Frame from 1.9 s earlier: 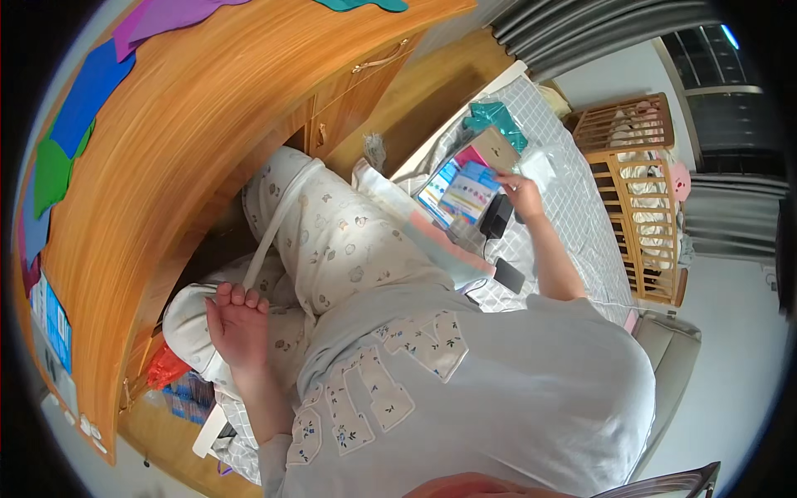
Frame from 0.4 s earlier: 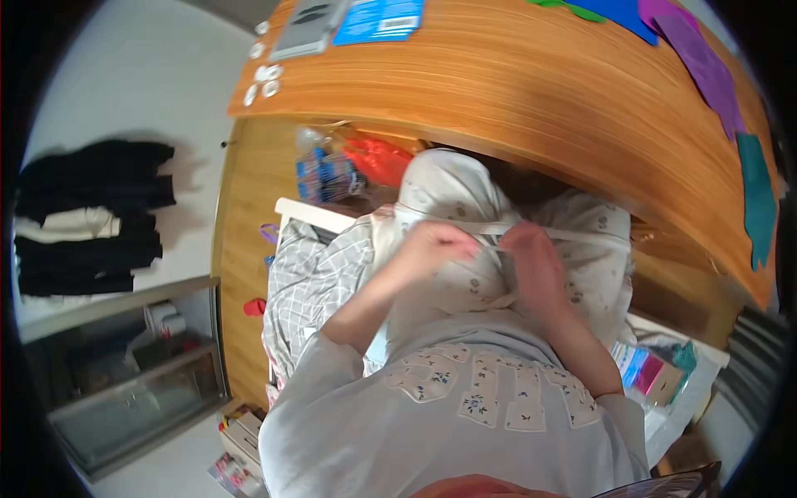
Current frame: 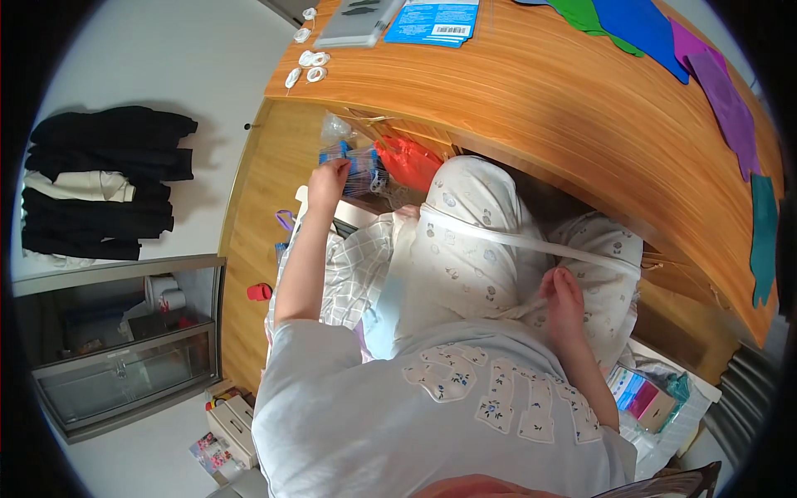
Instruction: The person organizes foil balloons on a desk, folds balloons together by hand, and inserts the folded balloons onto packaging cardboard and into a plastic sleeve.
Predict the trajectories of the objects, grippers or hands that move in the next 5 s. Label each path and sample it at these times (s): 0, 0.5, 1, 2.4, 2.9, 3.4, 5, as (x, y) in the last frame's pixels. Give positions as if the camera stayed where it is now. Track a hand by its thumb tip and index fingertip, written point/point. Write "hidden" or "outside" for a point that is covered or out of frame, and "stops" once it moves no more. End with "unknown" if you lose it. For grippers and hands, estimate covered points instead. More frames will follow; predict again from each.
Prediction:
left hand: (348, 164)/(347, 161) (383, 150)/(383, 146) (384, 141)/(382, 142) (370, 146)/(364, 131) unknown
right hand: (557, 271)/(548, 276) (557, 281)/(552, 288) (569, 276)/(566, 286) (564, 262)/(559, 272) (569, 272)/(564, 283) (589, 270)/(582, 281) (564, 286)/(562, 283)

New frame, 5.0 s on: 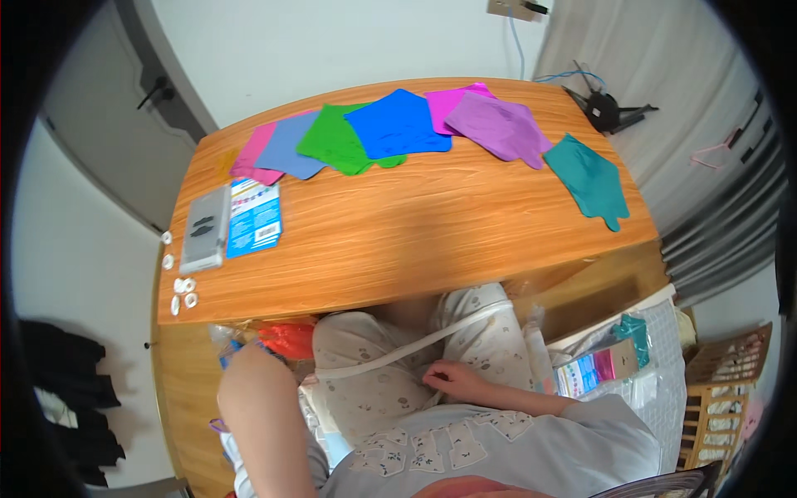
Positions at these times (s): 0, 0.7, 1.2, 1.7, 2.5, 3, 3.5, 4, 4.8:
pink foil balloon: (253, 156) (253, 156) (253, 156) (253, 156) (248, 161) (240, 162) (235, 153) (233, 155) (242, 159)
green foil balloon: (335, 141) (335, 141) (335, 141) (335, 141) (302, 152) (293, 132) stops
royal blue foil balloon: (397, 126) (397, 126) (397, 126) (397, 126) (380, 131) (374, 114) (366, 120) stops
right hand: (425, 383)/(426, 381) (441, 379)/(442, 378) (450, 380)/(450, 379) (452, 379)/(452, 378) (322, 188)/(316, 163) (288, 154)/(290, 133) (223, 175)/(227, 171) (225, 162)/(229, 162) (244, 145)/(247, 138)

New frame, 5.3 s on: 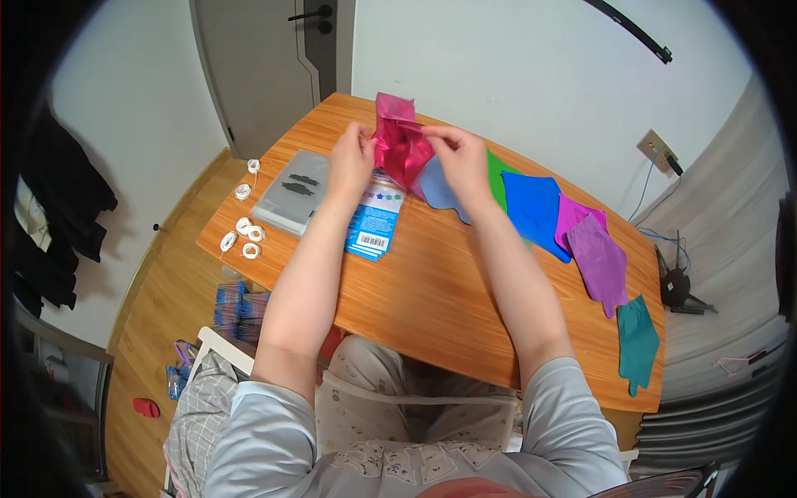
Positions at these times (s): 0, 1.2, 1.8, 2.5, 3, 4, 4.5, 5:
pink foil balloon: (392, 143) (401, 169) (409, 150) (397, 144) stops
grey-blue foil balloon: (438, 187) (438, 187) (474, 154) (448, 164) (453, 152) (447, 174) (463, 172) (463, 172)
green foil balloon: (498, 178) (498, 178) (498, 178) (498, 178) (498, 178) (498, 178) (530, 200) (542, 233)
multicolored bunch of foil balloons: hidden (467, 174) (508, 147) (493, 164) (539, 147) (527, 203) (546, 198) (552, 211)
left hand: (375, 139)/(367, 135) (365, 144)/(362, 154) (383, 144)/(374, 152) (464, 172)/(455, 183) (434, 163)/(422, 171) (433, 187)/(416, 174) (515, 210)/(502, 203) (529, 220)/(528, 218)
right hand: (434, 137)/(426, 133) (444, 209)/(446, 202) (503, 172)/(502, 175) (480, 187)/(485, 188) (546, 151)/(540, 151) (511, 239)/(511, 231) (532, 219)/(531, 219) (542, 223)/(533, 222)

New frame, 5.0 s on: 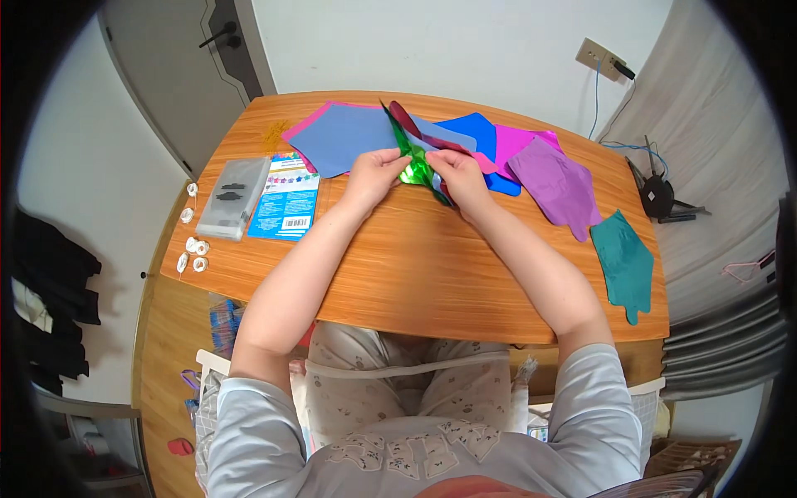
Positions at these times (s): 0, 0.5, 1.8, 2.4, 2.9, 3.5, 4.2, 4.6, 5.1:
green foil balloon: (417, 166) (410, 169) (395, 154) (391, 151) (365, 142) stops
royal blue foil balloon: (476, 139) (476, 139) (476, 139) (448, 155) (471, 130) (439, 156) (450, 154) (464, 152) (440, 144)
multicolored bunch of foil balloons: (440, 141) (438, 146) (503, 147) (495, 142) (491, 139) (476, 150) (474, 153) (490, 155) (638, 109)
left hand: (413, 158)/(416, 157) (404, 160)/(400, 153) (355, 166)/(338, 168) (401, 191)/(387, 159) (457, 167)/(449, 153) (404, 139)/(419, 149) (449, 155)/(446, 158) (444, 154)/(443, 157) (396, 141)/(385, 133)
right hand: (429, 157)/(423, 159) (416, 169)/(421, 166) (490, 192)/(476, 181) (461, 181)/(462, 174) (480, 160)/(480, 155) (471, 181)/(467, 169) (459, 178)/(465, 177) (479, 163)/(483, 168) (638, 95)/(638, 82)

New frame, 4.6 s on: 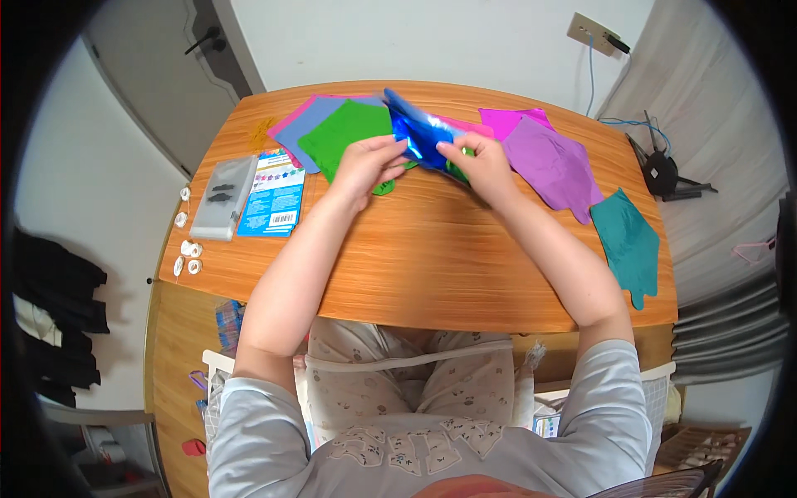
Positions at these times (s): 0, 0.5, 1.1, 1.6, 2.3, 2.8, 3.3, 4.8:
royal blue foil balloon: (417, 134) (396, 132) (406, 140) (413, 139) (360, 123) stops
light purple foil balloon: (552, 166) (552, 166) (534, 166) (509, 150) (437, 165) (409, 134) (411, 144) (385, 131)
magenta foil balloon: (503, 122) (503, 122) (503, 122) (503, 122) (503, 122) (503, 122) (503, 122) (426, 152)
multicolored bunch of foil balloons: (451, 134) (615, 66) (527, 146) (550, 160) (456, 159) (514, 99) (549, 89) (456, 174)
left hand: (401, 139)/(402, 143) (354, 133)/(344, 126) (373, 168)/(365, 157) (394, 168)/(391, 156) (420, 153)/(428, 153) (356, 131)/(364, 129) (375, 140)/(351, 113) (405, 149)/(409, 148)
right hand: (439, 144)/(446, 149) (613, 50)/(611, 37) (523, 184)/(528, 175) (519, 175)/(531, 176) (422, 165)/(429, 163) (565, 84)/(567, 85) (561, 147)/(557, 136) (437, 161)/(443, 158)

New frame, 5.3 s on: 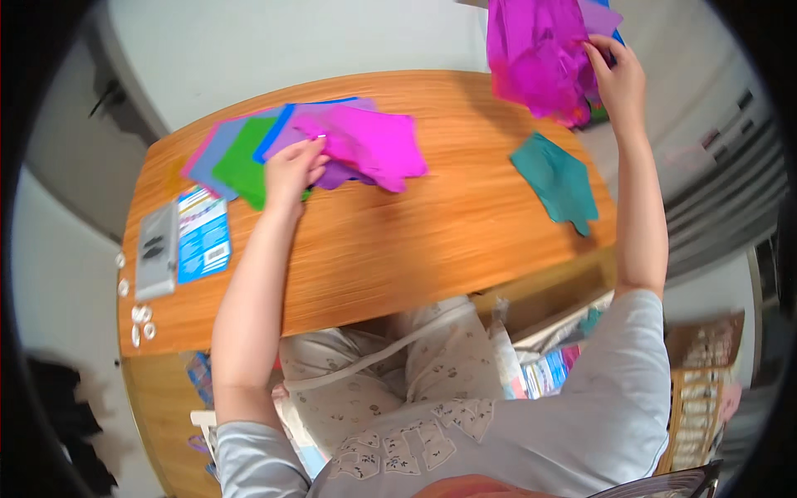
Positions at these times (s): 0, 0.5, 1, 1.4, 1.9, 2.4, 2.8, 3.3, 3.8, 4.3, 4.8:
magenta foil balloon: (370, 144) (386, 129) (381, 129) (348, 134) stops
teal foil balloon: (557, 179) (557, 179) (542, 163) (414, 193) (378, 155) (405, 135) (421, 111) (448, 138) stops
multicolored bunch of foil balloons: (548, 56) (571, 173) (574, 176) (426, 171) (414, 167) (559, 99) (674, 113) (562, 260) (413, 345) (401, 331) (410, 329)
left hand: (323, 140)/(320, 142) (363, 148)/(348, 132) (379, 157)/(373, 149) (393, 168)/(400, 158) (334, 156)/(342, 157) (357, 158)/(358, 159) (411, 132)/(408, 137) (422, 175)/(438, 203) (313, 322)/(314, 291) (319, 346)/(290, 283) (346, 411)/(348, 327)
right hand: (582, 51)/(584, 44) (566, 200)/(560, 192) (551, 194)/(554, 192) (412, 173)/(413, 168) (395, 148)/(397, 148) (614, 93)/(614, 90) (713, 129)/(714, 125) (559, 292)/(550, 295) (481, 367)/(478, 362) (479, 360)/(455, 368) (490, 340)/(468, 338)

